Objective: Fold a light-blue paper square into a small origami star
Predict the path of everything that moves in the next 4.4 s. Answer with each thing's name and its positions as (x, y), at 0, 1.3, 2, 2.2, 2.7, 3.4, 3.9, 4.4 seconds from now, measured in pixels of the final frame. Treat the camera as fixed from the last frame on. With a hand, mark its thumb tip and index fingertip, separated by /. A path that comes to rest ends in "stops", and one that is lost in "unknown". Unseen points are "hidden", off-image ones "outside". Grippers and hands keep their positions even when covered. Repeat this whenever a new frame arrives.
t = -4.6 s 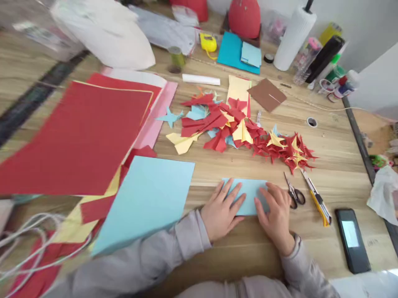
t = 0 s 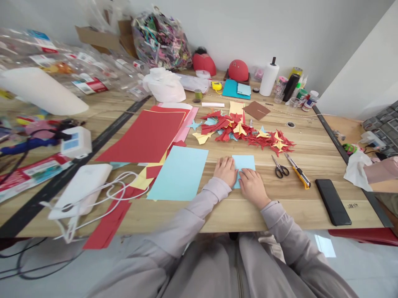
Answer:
left hand: (237, 169)/(235, 160) (234, 187)/(236, 181) (237, 195)/(238, 191) (236, 197)/(237, 193) (238, 198)/(239, 191) (237, 198)/(238, 191) (239, 197)/(238, 193) (239, 197)/(237, 183)
right hand: (240, 179)/(238, 173) (240, 180)/(239, 174) (229, 165)/(232, 157) (230, 162)/(232, 155) (228, 172)/(232, 164) (229, 165)/(233, 157) (228, 172)/(232, 163) (229, 171)/(231, 165)

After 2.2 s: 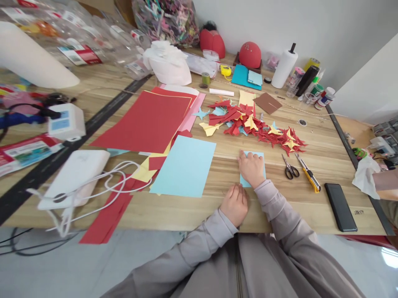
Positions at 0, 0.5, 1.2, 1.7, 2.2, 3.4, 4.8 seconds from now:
small light-blue paper sheet: (252, 170) (253, 168) (253, 170) (253, 166) (253, 166) (240, 175) (235, 169)
left hand: (245, 196)/(245, 191) (246, 197)/(247, 190) (245, 197)/(246, 190) (248, 197)/(246, 192) (247, 196)/(246, 182) (237, 169)/(238, 162) (243, 167)/(243, 158)
right hand: (239, 158)/(241, 151) (237, 169)/(241, 161) (239, 162)/(242, 153) (236, 169)/(241, 160) (238, 168)/(240, 161) (250, 178)/(253, 179) (245, 159)/(246, 154)

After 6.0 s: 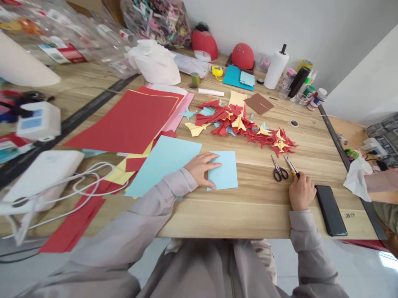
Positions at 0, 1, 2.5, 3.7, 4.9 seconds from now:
small light-blue paper sheet: (222, 170) (228, 164) stops
yellow utility knife: (297, 175) (257, 189) (260, 191) (254, 183) (258, 182)
left hand: (213, 189)/(221, 165) (228, 180)/(227, 167) (225, 174)/(225, 177) (244, 166)/(236, 150) (244, 167)/(237, 150)
right hand: (296, 179)/(300, 174) (255, 185)/(251, 174) (255, 193)/(262, 188) (254, 187)/(254, 181) (257, 187)/(256, 180)

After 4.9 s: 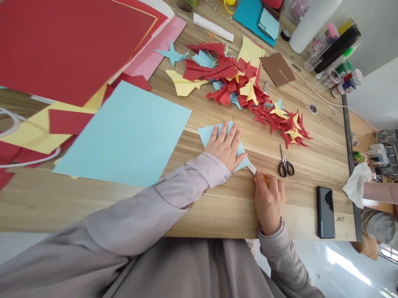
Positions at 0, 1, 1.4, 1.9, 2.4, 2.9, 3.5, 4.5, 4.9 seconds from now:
small light-blue paper sheet: (224, 147) (225, 150) (226, 151) (226, 151) stops
left hand: (246, 154)/(241, 131) (243, 153)/(241, 132) (243, 152)/(241, 132) (242, 150)/(243, 134) (240, 148)/(243, 135) (242, 151)/(245, 136) (242, 151)/(245, 136) (237, 168)/(240, 157) (236, 177)/(242, 153)

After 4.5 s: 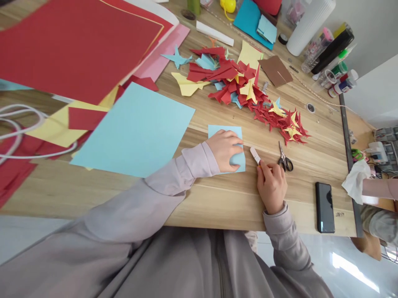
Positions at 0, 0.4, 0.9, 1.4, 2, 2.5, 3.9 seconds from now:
yellow utility knife: (261, 166) (263, 168) (265, 178) (258, 180) (256, 163) (253, 162) (252, 157)
left hand: (238, 164)/(241, 154) (237, 173)/(242, 150) (240, 163)/(243, 151) (241, 155)/(243, 148) (238, 146)/(241, 147) (240, 147)/(245, 136) (240, 148)/(245, 136)
right hand: (260, 170)/(260, 161) (264, 174)/(262, 165) (266, 184)/(263, 174) (259, 185)/(257, 176) (255, 163)/(253, 157) (250, 164)/(249, 156) (249, 156)/(250, 149)

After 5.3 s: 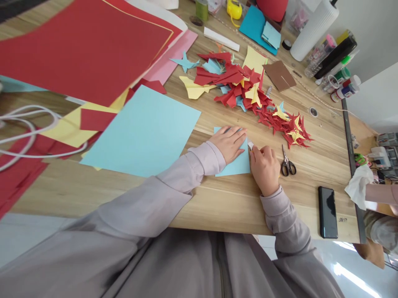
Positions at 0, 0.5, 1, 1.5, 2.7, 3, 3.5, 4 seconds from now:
small light-blue paper sheet: (232, 151) (232, 152) (232, 152) (232, 152) (240, 145) (242, 148) (258, 145) (252, 147)
small light-blue paper sheet: hidden hidden hidden hidden (235, 162) (233, 167) (214, 146) (204, 137)
yellow utility knife: (255, 153) (255, 152) (255, 146) (285, 158) (299, 179) stops
left hand: (244, 149)/(248, 136) (243, 150)/(248, 136) (243, 150)/(248, 136) (242, 145)/(235, 125) (239, 139)/(244, 126) (241, 142)/(236, 116) (212, 164)/(221, 151) (215, 147)/(236, 139)
right hand: (252, 152)/(253, 149) (251, 150)/(253, 148) (252, 146)/(254, 144) (284, 161)/(286, 154) (244, 148)/(256, 132) (256, 143)/(255, 144) (275, 139)/(272, 139) (269, 139)/(266, 137)

